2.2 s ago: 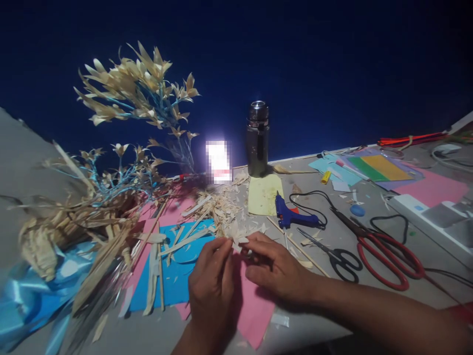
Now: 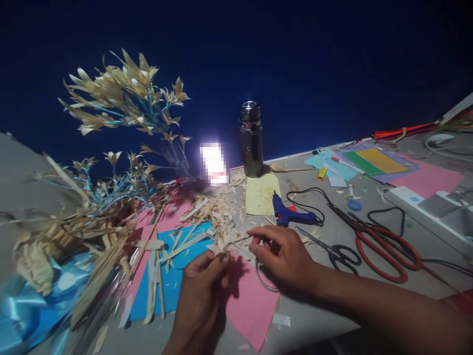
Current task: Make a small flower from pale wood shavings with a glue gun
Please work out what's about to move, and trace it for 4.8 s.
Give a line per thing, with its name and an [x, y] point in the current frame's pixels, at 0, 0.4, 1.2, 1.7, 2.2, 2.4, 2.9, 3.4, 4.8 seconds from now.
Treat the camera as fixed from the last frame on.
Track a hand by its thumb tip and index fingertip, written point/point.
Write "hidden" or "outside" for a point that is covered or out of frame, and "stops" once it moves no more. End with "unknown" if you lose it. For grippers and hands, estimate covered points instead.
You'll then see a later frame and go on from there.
small pale wood-shaving flower: [221, 248] [235, 256] [239, 263] [243, 267] [241, 259] [245, 258] [241, 257] [239, 258] [244, 255]
left hand: [234, 255]/[224, 270] [243, 261]/[235, 271] [249, 272]/[240, 269] [253, 281]/[246, 270] [244, 268]/[245, 269] [248, 271]/[248, 271] [250, 265]/[243, 268] [247, 268]/[246, 270] [252, 268]/[241, 266]
right hand: [250, 249]/[245, 241] [245, 260]/[244, 261] [248, 266]/[247, 268] [248, 271]/[244, 269] [244, 269]/[247, 262] [247, 266]/[250, 263] [248, 266]/[250, 265] [247, 266]/[250, 266] [250, 268]/[251, 261]

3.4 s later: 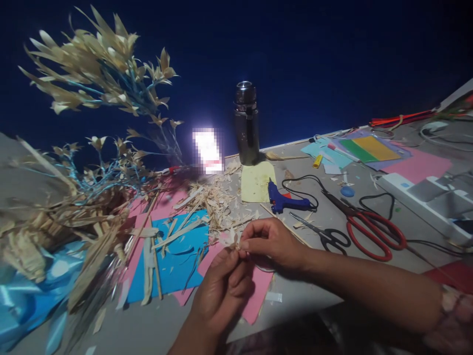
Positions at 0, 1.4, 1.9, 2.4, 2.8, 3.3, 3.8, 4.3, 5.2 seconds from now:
small pale wood-shaving flower: [233, 243] [238, 239] [234, 242] [228, 246] [220, 255] [235, 257] [234, 250] [217, 241] [230, 250]
left hand: [240, 252]/[240, 254] [245, 252]/[235, 251] [238, 251]/[232, 249] [242, 248]/[221, 254] [243, 259]/[224, 251] [252, 270]/[235, 245] [240, 253]/[240, 256] [232, 244]/[233, 248] [235, 249]/[231, 257]
right hand: [240, 249]/[244, 250] [243, 252]/[244, 245] [243, 254]/[241, 251] [235, 264]/[234, 270] [238, 285]/[240, 282] [238, 265]/[239, 266] [238, 252]/[238, 259] [242, 246]/[239, 249] [242, 227]/[249, 241]

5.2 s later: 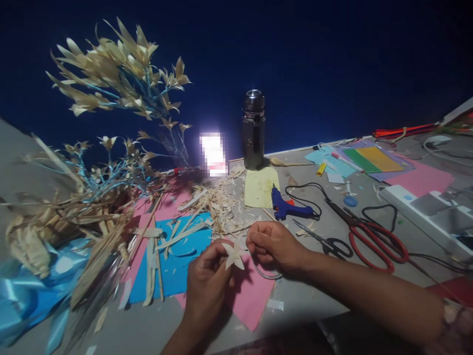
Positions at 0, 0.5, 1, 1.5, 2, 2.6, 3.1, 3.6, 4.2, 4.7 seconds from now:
small pale wood-shaving flower: [234, 254] [220, 249] [233, 258] [240, 259] [238, 261] [234, 255] [241, 256] [231, 245] [249, 246] [244, 254]
left hand: [240, 254]/[235, 262] [234, 249]/[227, 250] [241, 264]/[233, 257] [237, 259]/[235, 262] [231, 260]/[231, 266] [236, 259]/[230, 262] [241, 261]/[238, 258] [236, 253]/[231, 249] [233, 256]/[233, 250] [237, 255]/[240, 261]
right hand: [248, 232]/[253, 246] [252, 251]/[251, 250] [252, 232]/[254, 235] [241, 257]/[248, 263] [246, 244]/[253, 256] [239, 265]/[247, 265] [243, 253]/[251, 256] [250, 226]/[257, 238] [247, 244]/[253, 248] [244, 246]/[250, 251]

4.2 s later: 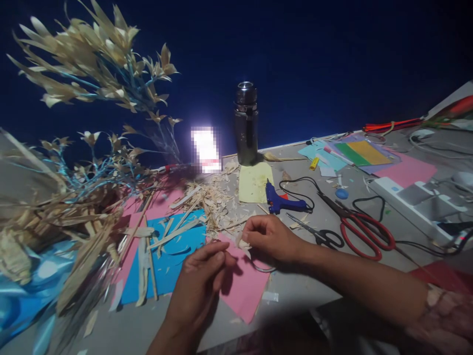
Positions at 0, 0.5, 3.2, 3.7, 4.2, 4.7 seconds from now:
small pale wood-shaving flower: [243, 242] [238, 249] [143, 246] [155, 247] [144, 245] [139, 246]
left hand: [227, 252]/[227, 246] [231, 251]/[234, 257] [167, 248]/[147, 267] [169, 247]/[160, 267] [160, 245]/[163, 254] [144, 256]/[147, 267]
right hand: [241, 240]/[247, 243] [237, 241]/[244, 246] [283, 245]/[288, 258] [218, 211]/[218, 214] [214, 207]/[214, 209] [214, 210]/[215, 211]

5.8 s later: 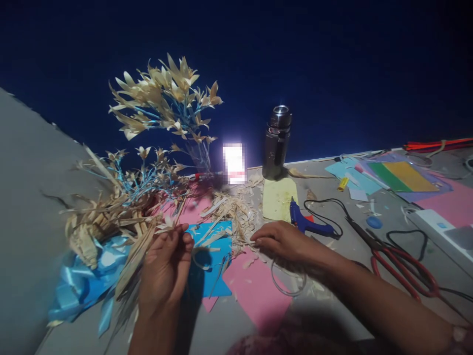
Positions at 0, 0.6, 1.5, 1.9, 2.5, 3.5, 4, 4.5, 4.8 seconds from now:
small pale wood-shaving flower: [169, 227] [190, 231] [231, 225] [230, 224] [233, 225] [239, 230] [237, 228] [235, 231] [236, 233]
left hand: [181, 232]/[177, 228] [204, 237]/[201, 238] [234, 226]/[234, 227] [234, 226]/[236, 228] [238, 227]/[239, 229] [244, 231]/[247, 234] [245, 230]/[245, 235] [246, 233]/[245, 237] [248, 237]/[247, 242]
right hand: [257, 240]/[254, 246] [262, 230]/[263, 239] [255, 258]/[255, 261] [254, 259]/[256, 262] [256, 260]/[256, 266] [252, 250]/[255, 255] [248, 250]/[252, 255] [252, 254]/[255, 258] [251, 255]/[253, 261]

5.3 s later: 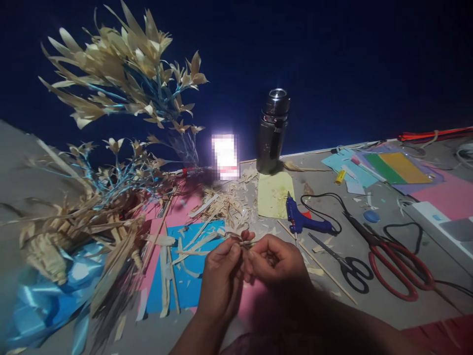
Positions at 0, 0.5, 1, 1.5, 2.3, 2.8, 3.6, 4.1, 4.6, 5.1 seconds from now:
small pale wood-shaving flower: [236, 237] [233, 240] [233, 239] [235, 239] [238, 245] [240, 244] [244, 253] stops
left hand: [244, 245]/[243, 244] [241, 245]/[240, 251] [240, 245]/[240, 250] [242, 245]/[240, 249] [249, 250]/[247, 251] [247, 255]/[243, 255] [249, 259]/[240, 262] [252, 262]/[242, 267] [251, 260]/[244, 265] [252, 263]/[241, 269]
right hand: [250, 259]/[253, 268] [248, 267]/[247, 277] [250, 266]/[251, 275] [252, 265]/[250, 275] [251, 261]/[250, 272] [255, 253]/[250, 263] [256, 261]/[251, 268] [256, 262]/[253, 277] [259, 259]/[256, 272] [259, 260]/[256, 272]

